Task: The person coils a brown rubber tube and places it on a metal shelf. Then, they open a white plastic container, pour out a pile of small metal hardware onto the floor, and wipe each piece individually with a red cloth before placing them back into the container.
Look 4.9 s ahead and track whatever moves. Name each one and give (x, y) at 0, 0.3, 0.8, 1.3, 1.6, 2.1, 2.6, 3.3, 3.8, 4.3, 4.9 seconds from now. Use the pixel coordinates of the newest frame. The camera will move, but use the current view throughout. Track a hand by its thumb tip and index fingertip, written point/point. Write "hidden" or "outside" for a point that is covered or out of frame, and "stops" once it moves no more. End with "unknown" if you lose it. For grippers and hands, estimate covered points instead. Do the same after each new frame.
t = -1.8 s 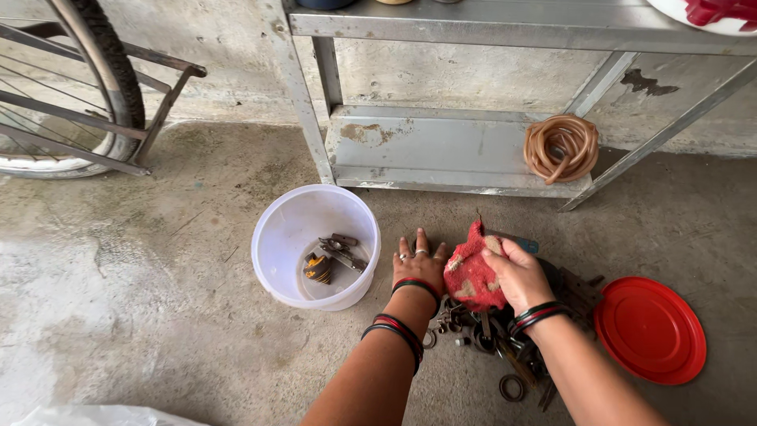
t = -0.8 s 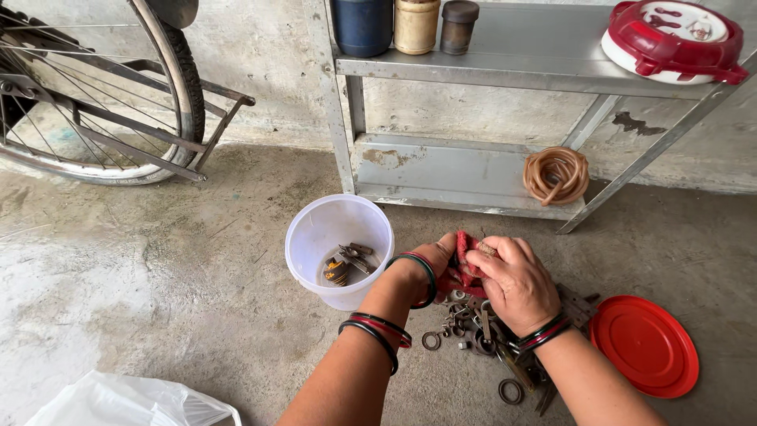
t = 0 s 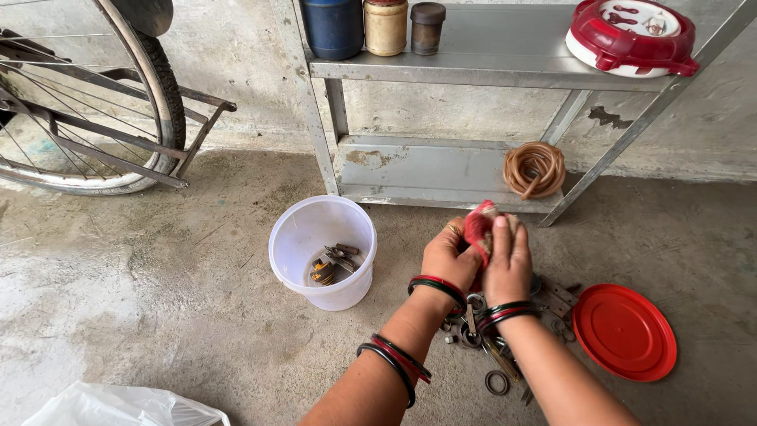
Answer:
red cleaning cloth: (478, 234) (489, 250) (448, 262) (452, 271) (484, 269) (499, 278) (480, 252) (448, 232) (450, 251) (434, 251) (512, 267)
dark metal washer: hidden (486, 240) (437, 237) hidden hidden hidden hidden hidden hidden hidden hidden
thick metal ring: hidden hidden hidden hidden hidden hidden hidden hidden (443, 261) (404, 257) (360, 254)
left hand: (481, 248)/(480, 235) (483, 257)/(479, 248) (443, 247)/(444, 232) (354, 260)/(347, 254) (440, 234)/(437, 236) (446, 293)/(445, 287) (483, 261)/(479, 257) (443, 223)/(463, 219) (443, 247)/(463, 246) (342, 213)/(339, 205) (476, 262)/(479, 257)
right hand: (502, 222)/(491, 220) (491, 216)/(466, 239) (453, 235)/(439, 242) (458, 243)/(457, 249) (493, 242)/(486, 249) (513, 252)/(503, 256) (493, 245)/(482, 252) (467, 233)/(469, 232) (467, 244)/(474, 249) (451, 219)/(436, 222) (524, 248)/(520, 252)

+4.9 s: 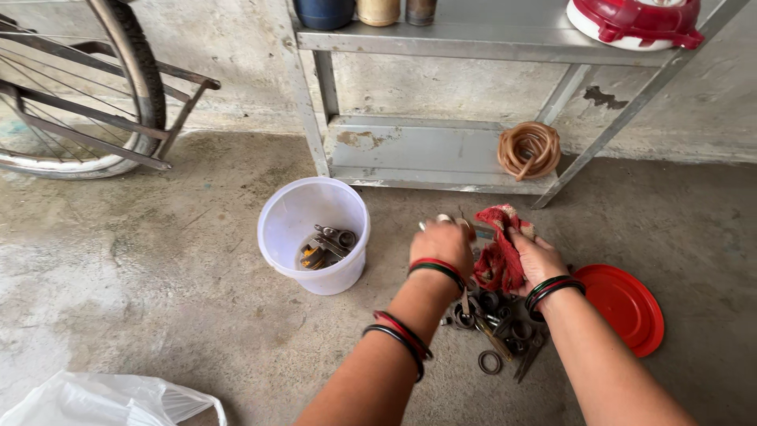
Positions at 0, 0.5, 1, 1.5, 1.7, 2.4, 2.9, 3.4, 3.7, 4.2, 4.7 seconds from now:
red cleaning cloth: (498, 248) (507, 255) (497, 247) (468, 262) (472, 263) (445, 209) (438, 235) (445, 245) (436, 243) (480, 227) (501, 200)
small dark bolt: hidden hidden (456, 242) (455, 238) (458, 238) (388, 174) hidden hidden hidden hidden hidden
thin metal pin with eye: hidden hidden hidden hidden hidden hidden hidden (400, 263) (402, 250) (407, 226) (413, 196)
left hand: (462, 244)/(465, 239) (458, 295)/(463, 291) (452, 249)/(445, 242) (465, 249)/(460, 237) (477, 249)/(459, 242) (394, 180)/(388, 165) (385, 220)/(394, 199) (386, 282)/(385, 274) (425, 250)/(424, 237) (424, 225)/(428, 214) (412, 217)/(414, 217)
right hand: (510, 229)/(507, 233) (521, 234)/(513, 236) (513, 230)/(501, 232) (464, 248)/(465, 231) (481, 256)/(488, 242) (441, 207)/(444, 192) (437, 229)/(432, 219) (446, 240)/(448, 228) (449, 257)/(447, 231) (471, 222)/(465, 212) (508, 187)/(490, 190)

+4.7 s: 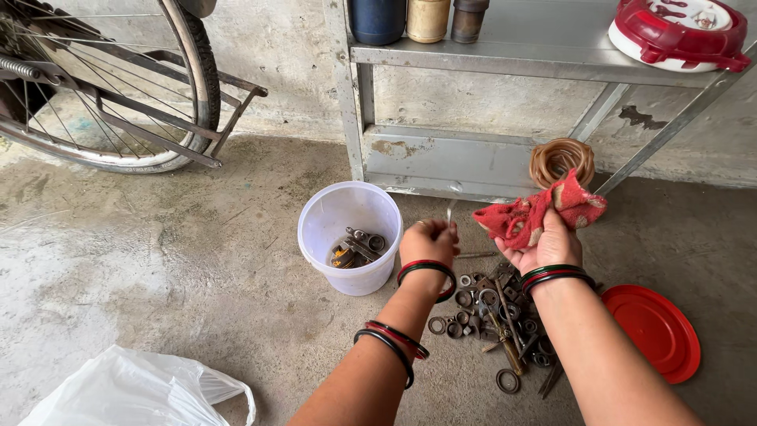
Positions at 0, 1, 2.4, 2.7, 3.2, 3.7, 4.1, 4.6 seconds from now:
red cleaning cloth: (538, 212) (521, 272) (523, 235) (483, 288) (473, 310) (479, 306) (523, 254) (510, 242)
thin dark metal rod: (505, 308) hidden hidden (386, 195) (371, 221) hidden hidden hidden
long brass-coloured rod: (511, 355) (511, 355) (511, 355) (511, 355) (508, 325) (505, 296) (502, 273) (488, 261)
left hand: (451, 223)/(452, 224) (492, 279)/(495, 260) (393, 188)/(396, 189) (357, 198)/(360, 199) (333, 232)/(325, 224) (361, 199)/(371, 190) (503, 287)/(493, 280) (496, 275)/(487, 264)
right hand: (546, 199)/(527, 201) (521, 279)/(538, 275) (520, 226)/(516, 231) (489, 300)/(506, 283) (492, 323)/(502, 311) (491, 320)/(506, 309) (523, 244)/(514, 254) (508, 239)/(497, 258)

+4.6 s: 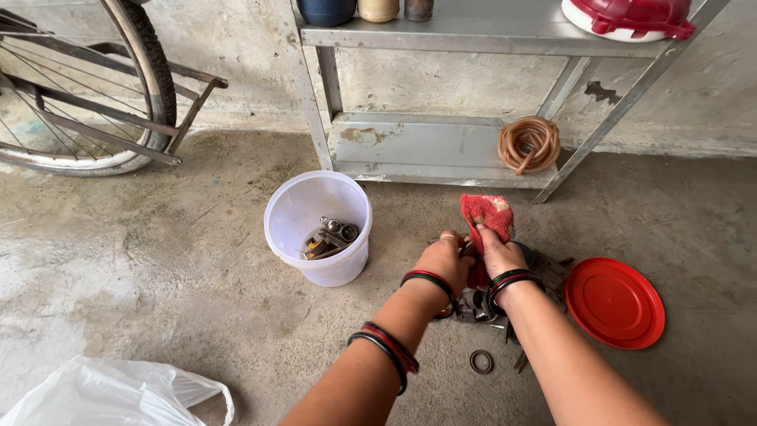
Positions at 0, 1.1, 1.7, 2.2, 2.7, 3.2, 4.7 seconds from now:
red cleaning cloth: (486, 227) (519, 236) (545, 243) (500, 259) (475, 227) (458, 201) (461, 200)
long brass-coloured rod: (466, 247) (459, 231) (355, 194) (336, 235) stops
black round disc: (515, 255) (515, 255) (515, 255) (509, 243) (454, 245) hidden hidden
left hand: (471, 260)/(463, 251) (440, 226)/(433, 225) (335, 207)/(314, 191) (441, 223)/(424, 219) (437, 212)/(456, 229) (434, 190)/(464, 193) (443, 202)/(466, 203)
right hand: (484, 225)/(474, 244) (515, 223)/(505, 232) (537, 241)/(556, 233) (515, 272)/(519, 244) (470, 227)/(471, 219) (463, 198)/(462, 187) (473, 203)/(459, 192)

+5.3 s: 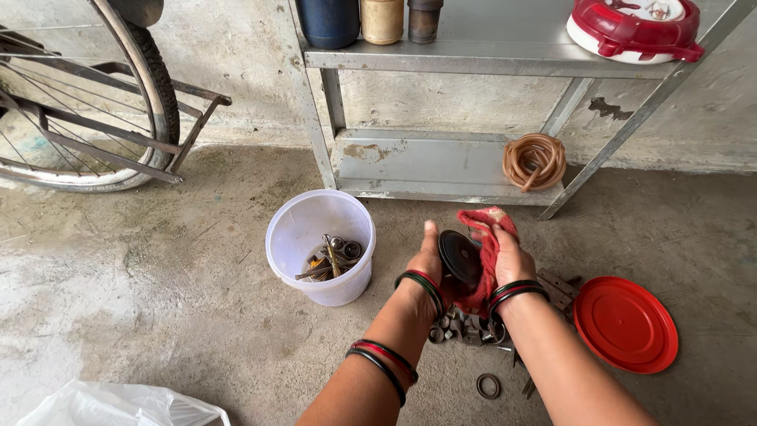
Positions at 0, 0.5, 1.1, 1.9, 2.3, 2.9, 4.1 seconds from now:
red cleaning cloth: (485, 251) (459, 241) (412, 248) (435, 225) (441, 289) (450, 264) (542, 287)
black round disc: (460, 257) (432, 250) (428, 248) (421, 245) (413, 208) hidden (351, 262)
rusty metal hinge: (556, 288) (556, 288) (556, 288) (556, 288) (556, 288) (556, 288) (526, 258)
left hand: (430, 223)/(477, 237) (408, 208)/(426, 218) (408, 196)/(440, 211) (415, 187)/(435, 203) (437, 196)/(407, 187) (354, 261)/(341, 245) (525, 250)/(507, 254)
right hand: (493, 219)/(475, 228) (474, 209)/(461, 212) (421, 272)/(418, 231) (459, 235)/(448, 208) (435, 242)/(422, 241) (461, 253)/(454, 249) (537, 278)/(541, 271)

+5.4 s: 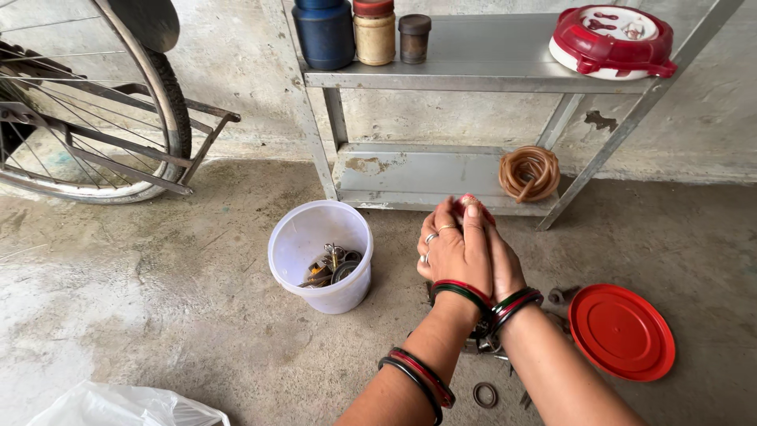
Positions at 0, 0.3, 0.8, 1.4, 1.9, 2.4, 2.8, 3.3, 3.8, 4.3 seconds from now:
red cleaning cloth: (471, 209) (433, 205) (489, 250) (463, 297) (492, 268) (441, 245) (457, 232) (436, 236) (463, 257) (461, 274)
dark rusty metal plate: hidden hidden hidden hidden (451, 273) (432, 222) (445, 232) (436, 239) (428, 246) (428, 244)
left hand: (474, 215)/(451, 208) (403, 192)/(440, 206) (337, 231)/(314, 213) (371, 232)/(364, 205) (445, 233)/(457, 238) (413, 211)/(445, 217) (436, 225)/(448, 228) (420, 225)/(447, 232) (421, 228)/(424, 222) (437, 245)/(425, 223)
right hand: (473, 205)/(439, 220) (425, 215)/(428, 211) (480, 221)/(475, 221) (472, 306)/(463, 283) (476, 247)/(472, 245) (446, 247)/(450, 232) (456, 232)/(461, 223) (431, 242)/(426, 230) (434, 235)/(441, 238) (438, 257)/(439, 256)

